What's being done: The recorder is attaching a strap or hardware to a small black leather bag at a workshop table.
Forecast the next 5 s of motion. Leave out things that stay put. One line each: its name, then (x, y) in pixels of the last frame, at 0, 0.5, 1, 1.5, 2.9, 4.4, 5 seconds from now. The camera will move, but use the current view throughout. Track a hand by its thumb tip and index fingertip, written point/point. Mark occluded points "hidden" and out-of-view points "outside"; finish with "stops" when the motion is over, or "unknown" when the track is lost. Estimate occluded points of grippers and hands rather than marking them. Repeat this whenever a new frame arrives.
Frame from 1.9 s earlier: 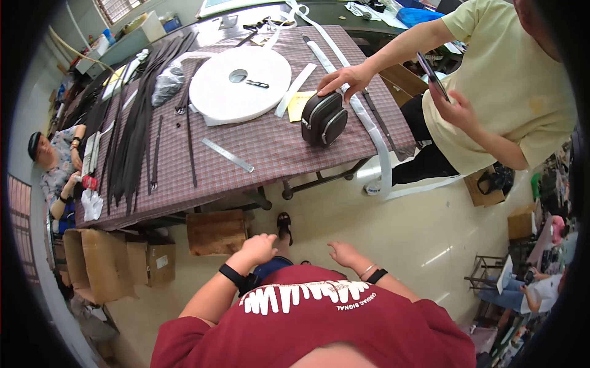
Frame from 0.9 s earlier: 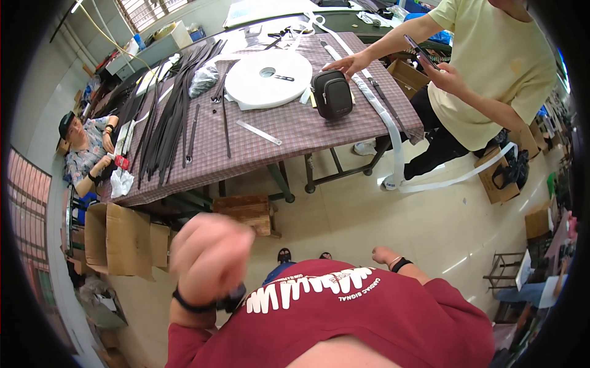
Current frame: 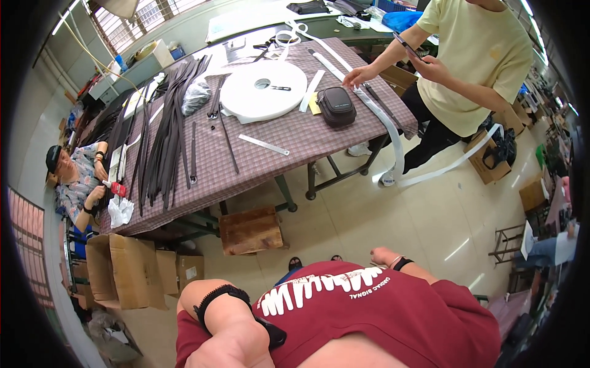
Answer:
left hand: outside outside outside outside outside (448, 336)/(441, 343) (470, 340)/(466, 339)
right hand: (372, 258)/(370, 254) (359, 261)/(359, 256) (360, 264)/(360, 259) (360, 262)/(360, 257) (363, 261)/(362, 255) (371, 259)/(367, 253) (379, 257)/(374, 253)

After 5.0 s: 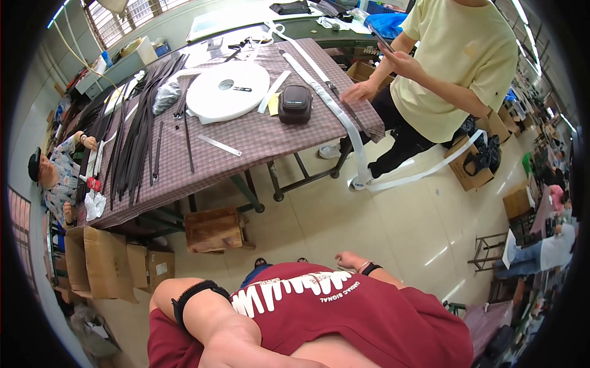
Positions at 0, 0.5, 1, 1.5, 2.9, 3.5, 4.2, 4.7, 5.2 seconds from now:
loose length of white webbing: (355, 140) (355, 140) (355, 140) (355, 140) (355, 140) (297, 143) (277, 151) (288, 165) (288, 165)
left hand: outside outside outside/(456, 345) (407, 329)/(424, 298) (307, 98)/(323, 101) (372, 90)/(385, 96) (223, 165)/(216, 159) (178, 158)/(179, 159) (184, 139)/(181, 137)
right hand: (339, 264)/(335, 259) (345, 264)/(341, 260) (349, 262)/(345, 257) (344, 256)/(339, 252) (367, 142)/(370, 131) (361, 133)/(359, 125) (301, 156)/(299, 138) (291, 164)/(288, 151) (262, 209)/(259, 201)

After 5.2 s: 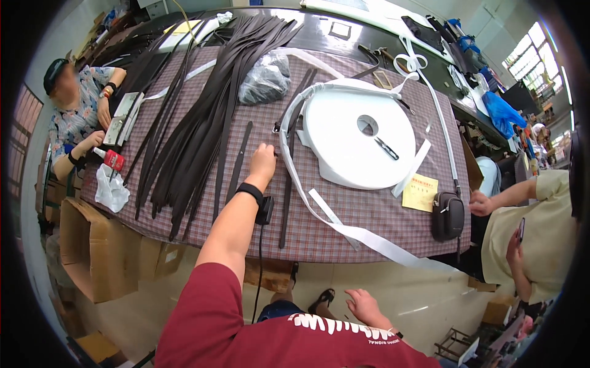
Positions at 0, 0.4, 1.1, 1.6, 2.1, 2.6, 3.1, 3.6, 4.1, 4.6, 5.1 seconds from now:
small dark leather keeper loop: (275, 154) (337, 260) (433, 283) (453, 275) (450, 262) (451, 258) (452, 257) (449, 260) (446, 241) hidden hidden
left hand: (274, 156)/(271, 151) (318, 255)/(320, 249) (413, 285)/(416, 279) (426, 287)/(435, 279) (391, 290)/(397, 282) (385, 293)/(389, 284) (379, 296)/(384, 288) (381, 296)/(384, 288) (377, 298)/(381, 288) (332, 280)/(335, 263) (244, 124)/(245, 124)
right hand: (348, 301)/(347, 291) (333, 273)/(332, 262) (415, 282)/(410, 282) (448, 273)/(445, 273) (450, 260)/(445, 259) (450, 256)/(446, 257) (451, 255)/(448, 256) (449, 259)/(446, 259) (439, 238)/(438, 241) (437, 241)/(441, 238) (383, 250)/(382, 245)

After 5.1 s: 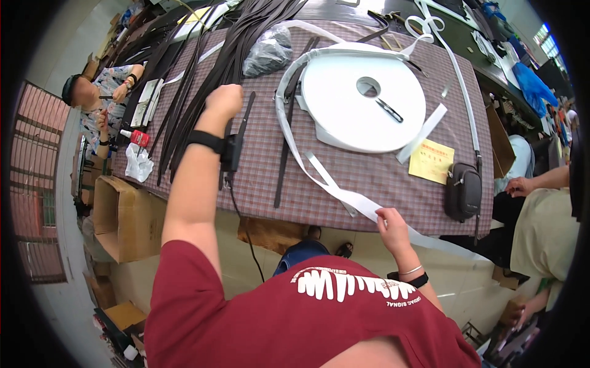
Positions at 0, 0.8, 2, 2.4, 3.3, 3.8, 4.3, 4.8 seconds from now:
small dark leather keeper loop: hidden hidden (460, 237) (451, 219) (474, 244) (477, 243) (482, 244) (490, 255)
left hand: (238, 99)/(240, 99) (281, 96)/(275, 97) (465, 233)/(471, 232) (485, 204)/(487, 202) (470, 238)/(473, 237) (473, 240)/(478, 236) (471, 222)/(482, 219) (477, 222)/(481, 221)
right hand: (381, 220)/(381, 215) (364, 231)/(367, 231) (457, 232)/(459, 230) (446, 224)/(454, 219) (471, 245)/(477, 243) (475, 244)/(478, 240) (480, 244)/(484, 241) (491, 258)/(493, 253)

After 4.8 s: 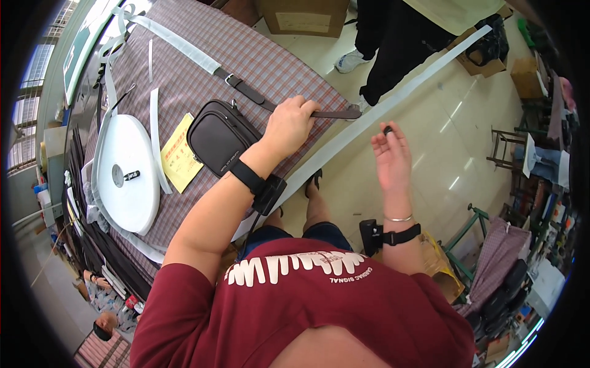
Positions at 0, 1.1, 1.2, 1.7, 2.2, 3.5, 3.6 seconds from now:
small dark leather keeper loop: (387, 131) (365, 123) (358, 125) (350, 125) (337, 128) (311, 147) (311, 147)
left hand: (311, 120)/(317, 110) (340, 133)/(343, 123) (340, 135)/(347, 121) (339, 130)/(346, 114) (334, 136)/(338, 122) (303, 145)/(300, 139) (304, 145)/(300, 139)
right hand: (391, 134)/(391, 121) (362, 129)/(365, 113) (359, 131)/(362, 116) (346, 132)/(352, 118) (339, 136)/(344, 120) (312, 158)/(320, 146) (312, 158)/(320, 146)

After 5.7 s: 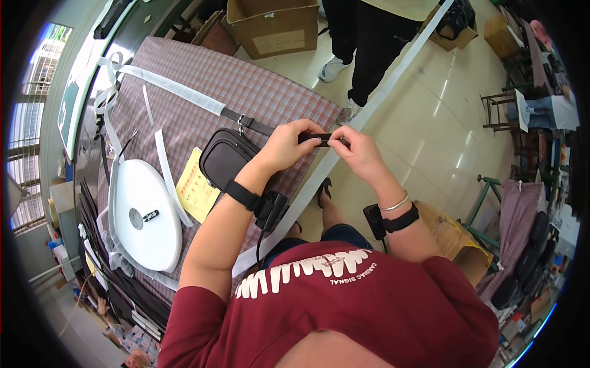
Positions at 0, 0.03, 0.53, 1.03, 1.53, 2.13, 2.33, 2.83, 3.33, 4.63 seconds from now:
small black leather bag: (227, 158) (227, 158) (227, 158) (240, 174) (219, 205) (206, 205) (201, 202) (192, 206) stops
white shoulder strap with dark leather buckled end: (245, 121) (245, 121) (245, 118) (241, 118) (239, 143) (241, 138) (236, 136) (232, 135) (241, 138) (216, 138)
left hand: (318, 143)/(319, 133) (317, 143)/(319, 134) (319, 140)/(319, 134) (244, 146)/(231, 131) (216, 205)/(212, 195) (238, 199)/(220, 184) (235, 195)/(218, 185) (233, 186)/(221, 181) (235, 190)/(219, 182) (202, 176)/(202, 171)
right hand: (334, 139)/(336, 137) (336, 137)/(336, 135) (328, 147)/(333, 137) (352, 111)/(343, 104) (249, 160)/(263, 172) (243, 178)/(252, 173) (239, 178)/(248, 170) (239, 173)/(250, 170) (239, 175)/(246, 174) (216, 176)/(199, 161)

